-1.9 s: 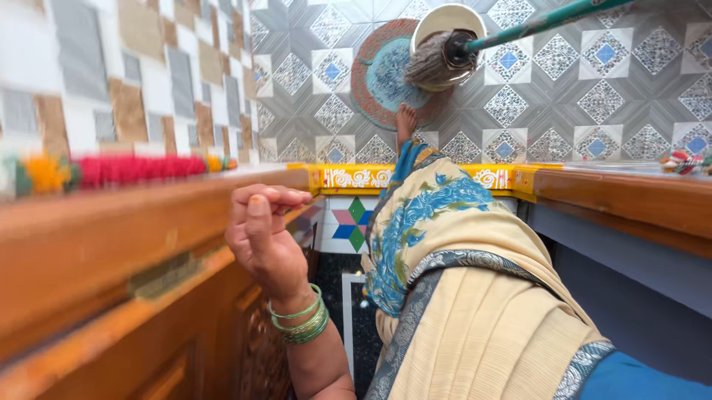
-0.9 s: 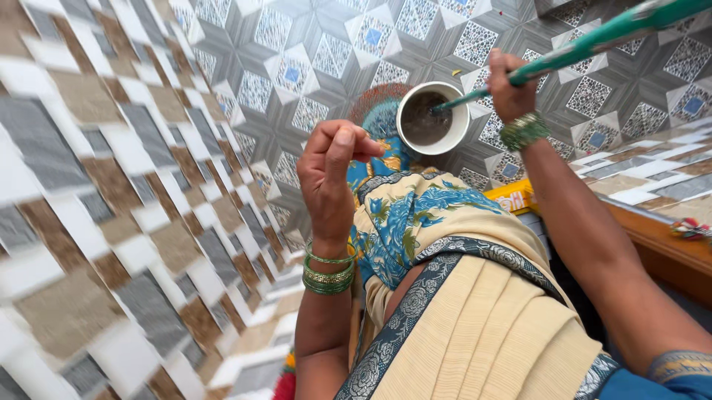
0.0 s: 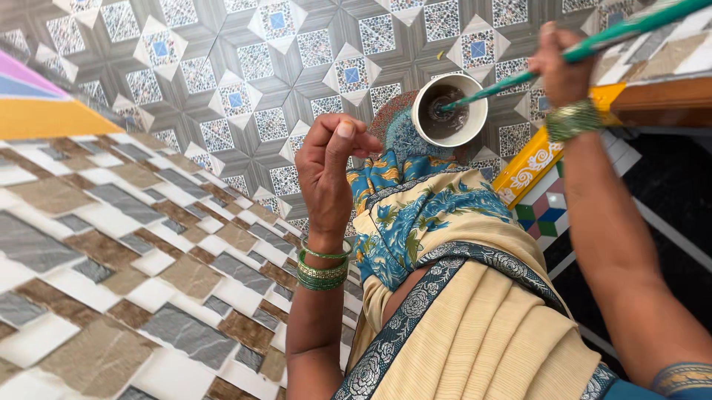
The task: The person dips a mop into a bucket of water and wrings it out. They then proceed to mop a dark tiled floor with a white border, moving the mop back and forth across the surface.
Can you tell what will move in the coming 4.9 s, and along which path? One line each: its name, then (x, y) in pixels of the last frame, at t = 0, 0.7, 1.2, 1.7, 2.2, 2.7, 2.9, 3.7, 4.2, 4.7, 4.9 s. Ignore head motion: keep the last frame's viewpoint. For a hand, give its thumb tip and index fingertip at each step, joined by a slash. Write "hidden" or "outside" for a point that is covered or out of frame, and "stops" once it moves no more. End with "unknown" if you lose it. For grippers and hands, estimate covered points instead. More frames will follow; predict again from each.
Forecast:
string mop with teal handle: (534, 73) (560, 85) (526, 59) (352, 158) (416, 137) (407, 131) (403, 127) (433, 123) (432, 124) (448, 111) (445, 113)
left hand: (342, 125)/(361, 129) (386, 91)/(400, 102) (469, 77)/(477, 89) (554, 55)/(531, 51) (430, 126)/(415, 142) (416, 131)/(410, 139) (419, 121)/(413, 129) (443, 119)/(438, 132) (442, 122)/(437, 133) (432, 120)/(432, 132) (425, 125)/(427, 136)
right hand: (552, 29)/(545, 58) outside/(692, 78) (529, 27)/(521, 41) (379, 135)/(389, 130) (359, 187)/(358, 185) (372, 165)/(370, 153) (445, 136)/(447, 130) (450, 122)/(454, 125) (445, 123)/(448, 125) (439, 160)/(449, 138) (434, 166)/(444, 145)

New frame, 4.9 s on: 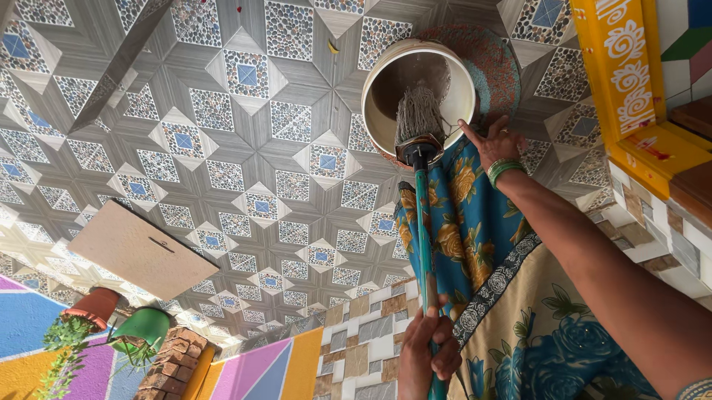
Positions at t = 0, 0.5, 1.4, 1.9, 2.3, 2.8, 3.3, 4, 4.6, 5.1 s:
string mop with teal handle: (424, 228) (420, 221) (408, 218) (412, 224) (406, 227) (406, 227) (399, 226) (406, 232) (409, 215) (414, 220)
left hand: (428, 310)/(444, 299) (420, 270)/(435, 263) (403, 242)/(419, 238) (405, 243)/(421, 239) (399, 163)/(410, 164) (399, 173)/(411, 171) (392, 157)/(403, 158) (396, 187)/(411, 186) (403, 223)/(418, 218) (405, 155)/(418, 154)
right hand: (488, 147)/(467, 119) (470, 166)/(468, 138) (506, 197)/(510, 183) (505, 200)/(509, 188) (509, 197)/(512, 184) (495, 192)/(498, 180) (490, 193)/(493, 181) (491, 195)/(494, 183) (500, 194)/(503, 183) (505, 188)/(508, 177)

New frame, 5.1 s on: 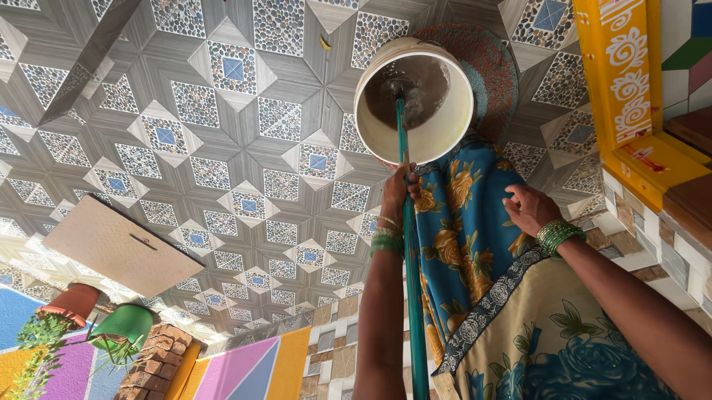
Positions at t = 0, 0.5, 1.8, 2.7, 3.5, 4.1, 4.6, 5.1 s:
string mop with teal handle: (411, 233) (410, 238) (404, 235) (407, 233) (409, 225) (440, 229) (434, 270) (443, 284)
left hand: (404, 165)/(417, 165) (407, 168)/(418, 168) (406, 167)/(417, 169) (408, 182)/(418, 187) (402, 247)/(423, 248) (383, 181)/(458, 158) (386, 239)/(461, 202) (402, 264)/(465, 242)
right hand: (505, 203)/(509, 191) (509, 202)/(512, 191) (512, 200)/(516, 190) (506, 194)/(510, 184) (412, 159)/(403, 165) (446, 277)/(421, 284) (457, 170)/(429, 186) (429, 129)/(397, 125)

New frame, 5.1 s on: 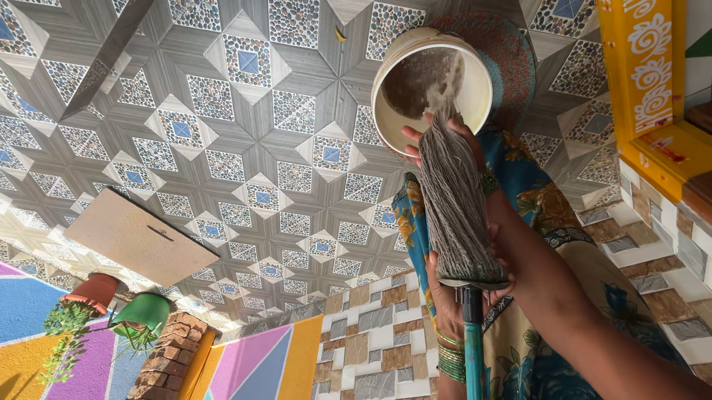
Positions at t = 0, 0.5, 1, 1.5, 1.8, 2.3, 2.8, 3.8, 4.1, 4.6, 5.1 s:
string mop with teal handle: (467, 272) (468, 252) (469, 238) (466, 233) (459, 241) (456, 279) (455, 278) (473, 285) (479, 282) (470, 262) (472, 261)
left hand: (428, 253)/(489, 231) (469, 226)/(466, 223) (491, 192)/(473, 201) (473, 181)/(449, 185) (432, 204)/(461, 204) (446, 276)/(464, 263) (441, 284)/(466, 247) (433, 276)/(483, 254) (481, 254)/(474, 245) (489, 222)/(460, 226) (504, 210)/(442, 208)
right hand: (453, 120)/(419, 117) (421, 138)/(422, 130) (429, 132)/(442, 91) (422, 131)/(449, 94) (444, 91)/(433, 106) (436, 129)/(418, 109) (433, 120)/(417, 140) (424, 162)/(426, 164) (421, 160)/(438, 160) (422, 146)/(427, 143) (429, 139)/(435, 143)

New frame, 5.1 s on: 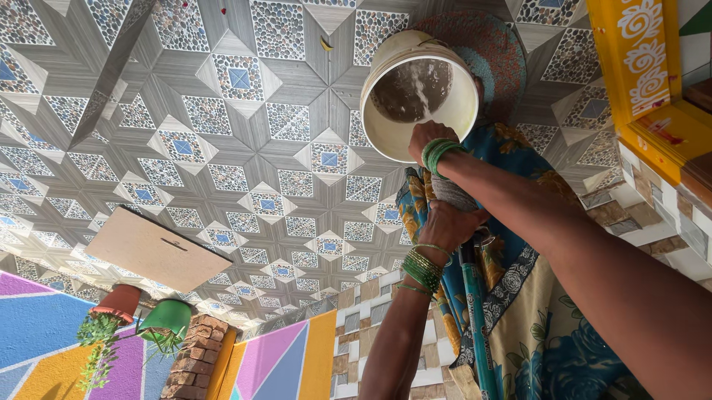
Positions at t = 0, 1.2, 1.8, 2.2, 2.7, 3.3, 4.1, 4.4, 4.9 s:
string mop with teal handle: (467, 261) (479, 265) (490, 258) (461, 261) (396, 275) (380, 310) (440, 316) (380, 272) hidden
left hand: (494, 213)/(436, 211) (509, 213)/(450, 212) (510, 205)/(459, 205) (438, 241)/(457, 235) (407, 311)/(413, 309) (391, 313)/(396, 317) (436, 336)/(419, 320) (516, 252)/(506, 225) outside
right hand: (420, 142)/(426, 145) (433, 144)/(437, 149) (439, 144)/(444, 147) (422, 151)/(425, 149) (408, 152)/(419, 144) (415, 207)/(428, 203) (480, 293)/(470, 273) outside unknown

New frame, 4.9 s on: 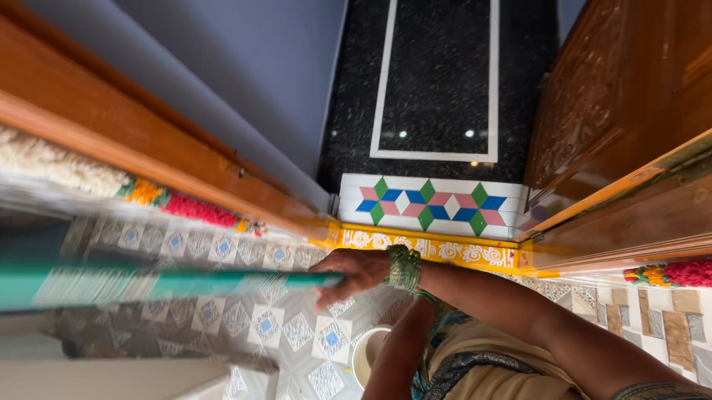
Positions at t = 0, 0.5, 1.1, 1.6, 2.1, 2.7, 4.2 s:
string mop with teal handle: (267, 282) (371, 113) (350, 86) (373, 39) outside (409, 27) (415, 18)
left hand: (481, 287)/(476, 281) (385, 216)/(378, 212) (361, 57)/(375, 53) outside outside outside outside
right hand: (326, 304)/(334, 292) (378, 164)/(390, 181) (367, 119)/(360, 98) (392, 4)/(389, 1) outside (401, 29)/(402, 28) (427, 73)/(434, 76)

